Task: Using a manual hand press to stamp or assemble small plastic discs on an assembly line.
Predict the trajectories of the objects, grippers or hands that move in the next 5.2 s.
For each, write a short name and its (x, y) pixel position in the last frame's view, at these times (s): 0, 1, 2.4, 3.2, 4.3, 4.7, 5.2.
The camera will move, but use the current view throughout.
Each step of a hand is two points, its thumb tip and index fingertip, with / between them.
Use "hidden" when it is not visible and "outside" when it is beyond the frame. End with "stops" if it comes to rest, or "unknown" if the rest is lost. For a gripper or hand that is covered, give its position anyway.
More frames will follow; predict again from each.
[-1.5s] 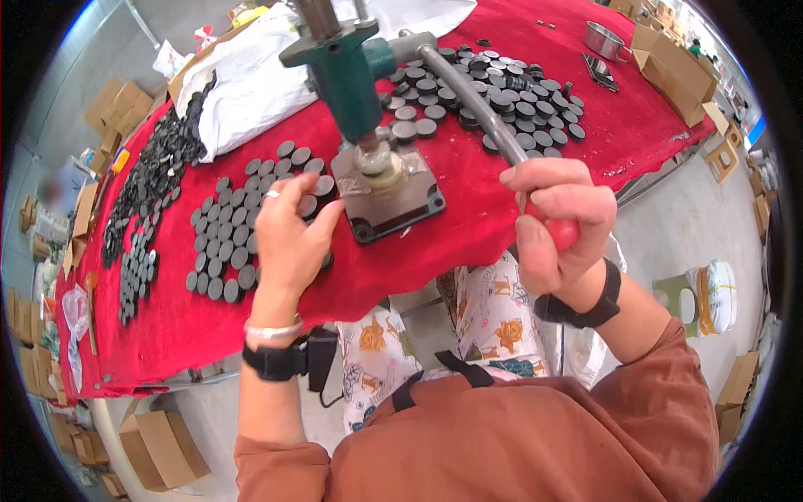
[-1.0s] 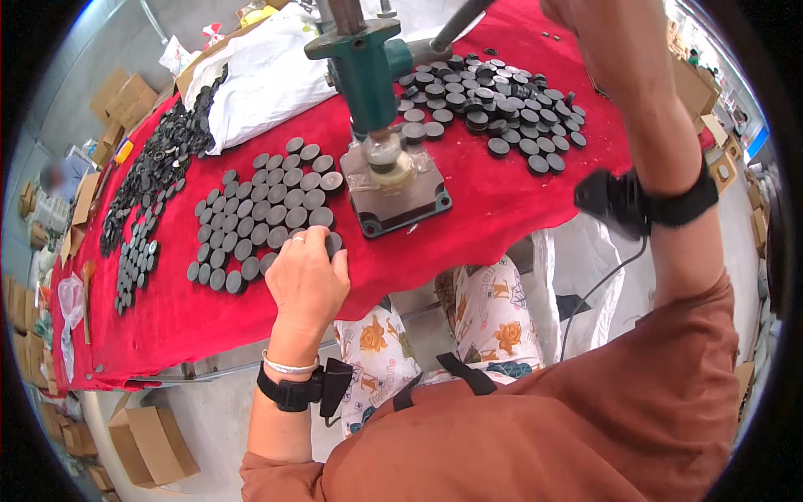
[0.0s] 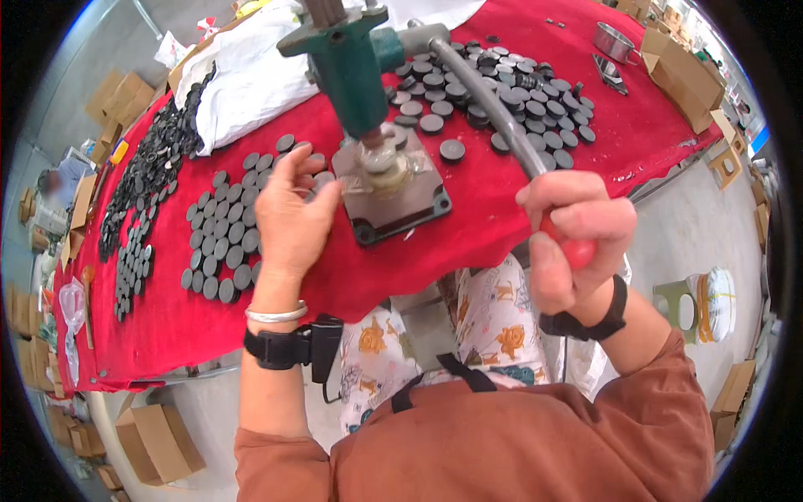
metal press lever with red knob: (499, 115) outside (456, 2) (506, 119) outside (507, 3) (500, 115)
dark plastic disc: hidden (356, 170) (377, 166) hidden hidden hidden hidden
dark plastic disc: hidden hidden (337, 188) (374, 169) hidden hidden hidden
left hand: (338, 183)/(308, 150) (382, 174)/(346, 128) (344, 201)/(312, 153) (373, 179)/(324, 128) (379, 173)/(335, 130) (385, 171)/(331, 131) (313, 202)/(288, 180)

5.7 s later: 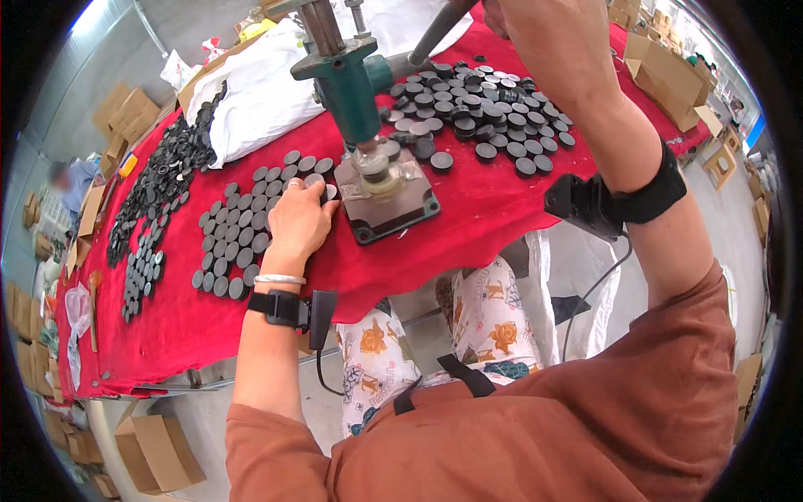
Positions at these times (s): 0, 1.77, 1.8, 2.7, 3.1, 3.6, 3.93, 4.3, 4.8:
metal press lever with red knob: (449, 18) (435, 45) (435, 45) (445, 30) (441, 29) (437, 33) (439, 35) (452, 41) (466, 117)
dark plastic disc: (326, 192) (371, 175) (371, 175) hidden hidden hidden hidden hidden hidden
dark plastic disc: hidden (452, 192) (452, 192) (464, 146) hidden hidden hidden hidden hidden
dark plastic disc: hidden hidden hidden (339, 165) (339, 165) (320, 177) (363, 178) (373, 171) (373, 170)
left hand: (334, 204)/(319, 188) (318, 188)/(308, 176) (318, 188)/(308, 176) (447, 192)/(454, 179) (426, 192)/(420, 186) (323, 189)/(314, 167) (367, 191)/(338, 157) (379, 181)/(339, 149) (310, 198)/(286, 176)
right hand: outside outside outside outside/(493, 4) outside/(504, 6) (480, 1)/outside (475, 6)/outside (496, 50)/(511, 20) (480, 213)/(517, 188)

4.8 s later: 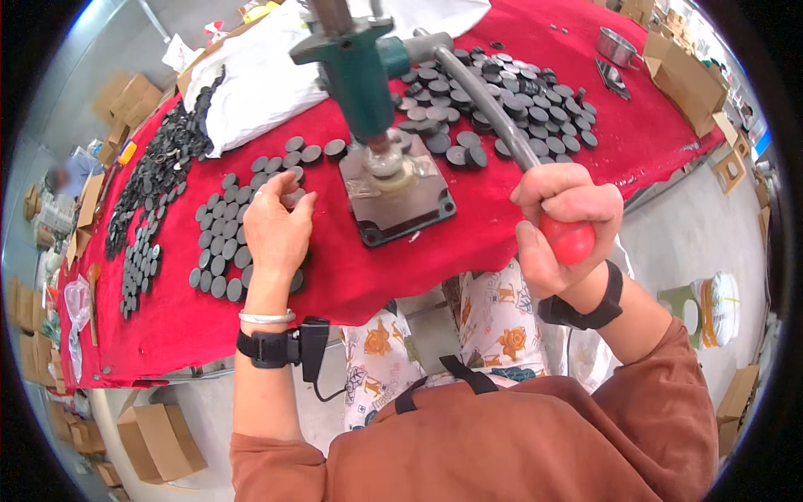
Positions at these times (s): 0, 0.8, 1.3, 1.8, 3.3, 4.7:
metal press lever with red knob: (496, 115) (449, 17) (500, 124) (504, 22) (515, 95) hidden
dark plastic disc: hidden hidden hidden (304, 253) (375, 174) (375, 174)
left hand: (312, 192)/(287, 168) (387, 178)/(357, 143) (377, 179)/(329, 137) (315, 262)/(302, 233) (380, 204)/(341, 161) (366, 224)/(355, 206)
right hand: (504, 225)/(551, 204) outside (527, 214)/(551, 204) outside (551, 163)/(568, 144) (438, 155)/(434, 121)

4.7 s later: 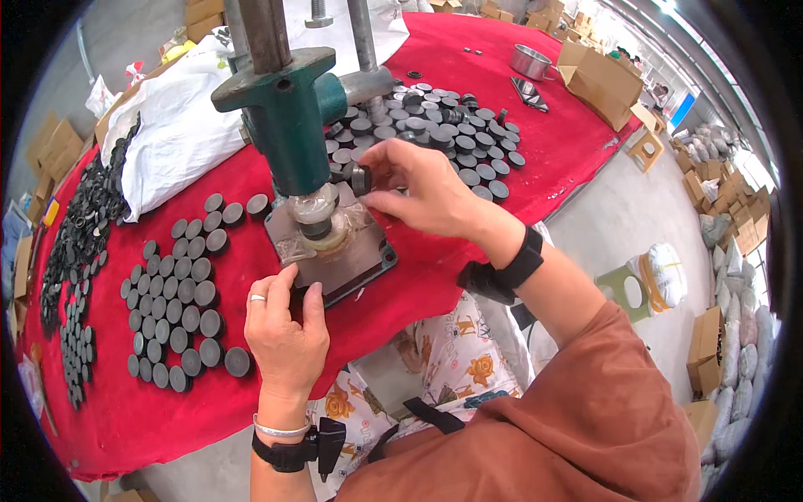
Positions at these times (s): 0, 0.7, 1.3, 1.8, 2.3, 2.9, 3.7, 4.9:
dark plastic disc: (297, 301) (297, 302) (296, 302) (296, 304) (296, 303) (295, 302) (296, 303) (240, 361)
right hand: (373, 199)/(367, 163) (391, 218)/(385, 187) (339, 213)/(325, 187) (375, 222)/(363, 192) (374, 207)/(369, 190) (386, 176)/(377, 188) (388, 167)/(373, 193) outside

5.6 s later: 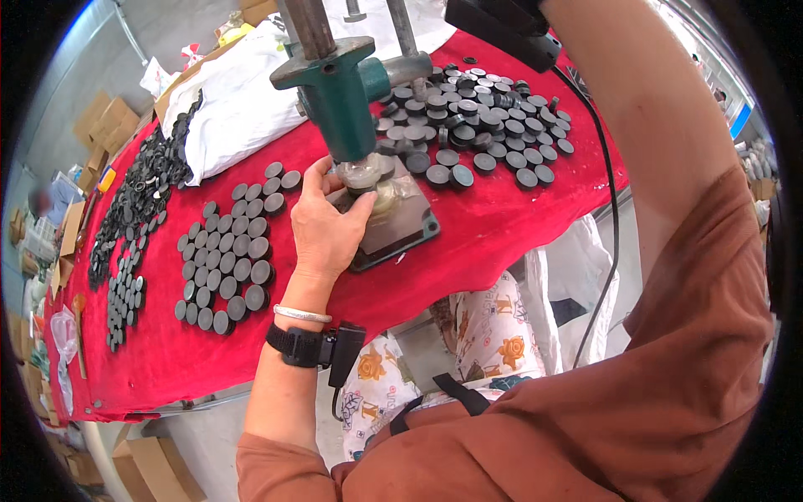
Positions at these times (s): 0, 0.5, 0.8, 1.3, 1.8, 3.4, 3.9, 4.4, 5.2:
metal press lever with red knob: hidden hidden (496, 127) (493, 99) (437, 32) (446, 18) (512, 63) (498, 129) (469, 35)
dark plastic disc: hidden hidden hidden (265, 268) (344, 214) (368, 190) hidden hidden hidden
dark plastic disc: hidden hidden hidden hidden hidden (355, 218) (374, 191) (375, 199) hidden
dark plastic disc: hidden hidden hidden hidden (257, 297) (257, 297) (257, 297) (262, 296) (369, 193)
left hand: (371, 195)/(331, 159) (374, 201)/(329, 160) (296, 242)/(277, 221) (277, 279)/(257, 268) (348, 224)/(303, 186) (358, 219)/(316, 180) (380, 197)/(315, 158) (274, 292)/(256, 277) (370, 205)/(326, 165)

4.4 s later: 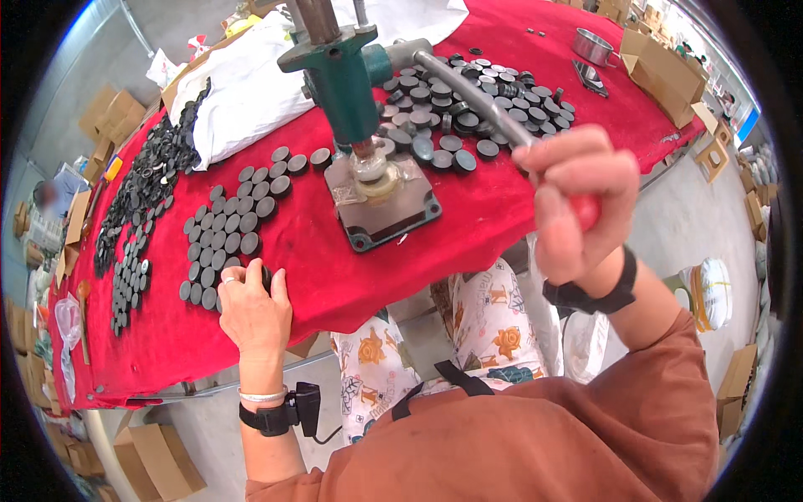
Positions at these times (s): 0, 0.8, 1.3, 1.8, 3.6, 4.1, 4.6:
metal press lever with red knob: (489, 110) (460, 21) (496, 77) (478, 107) (482, 104) (486, 43) (488, 43)
dark plastic disc: (263, 276) (368, 175) (372, 174) (371, 171) hidden hidden hidden
dark plastic disc: hidden hidden hidden (297, 164) (297, 164) (298, 190) (348, 190)
left hand: (276, 275)/(259, 259) (372, 190)/(329, 150) (381, 182)/(334, 147) (293, 215)/(272, 198) (302, 183)/(289, 163) (295, 203)/(295, 186) (352, 204)/(338, 167)
right hand: (542, 178)/(561, 162) outside (577, 104)/(583, 79) (528, 206)/(549, 193) (514, 205)/(548, 189) (515, 40)/(550, 17) (524, 52)/(567, 32)

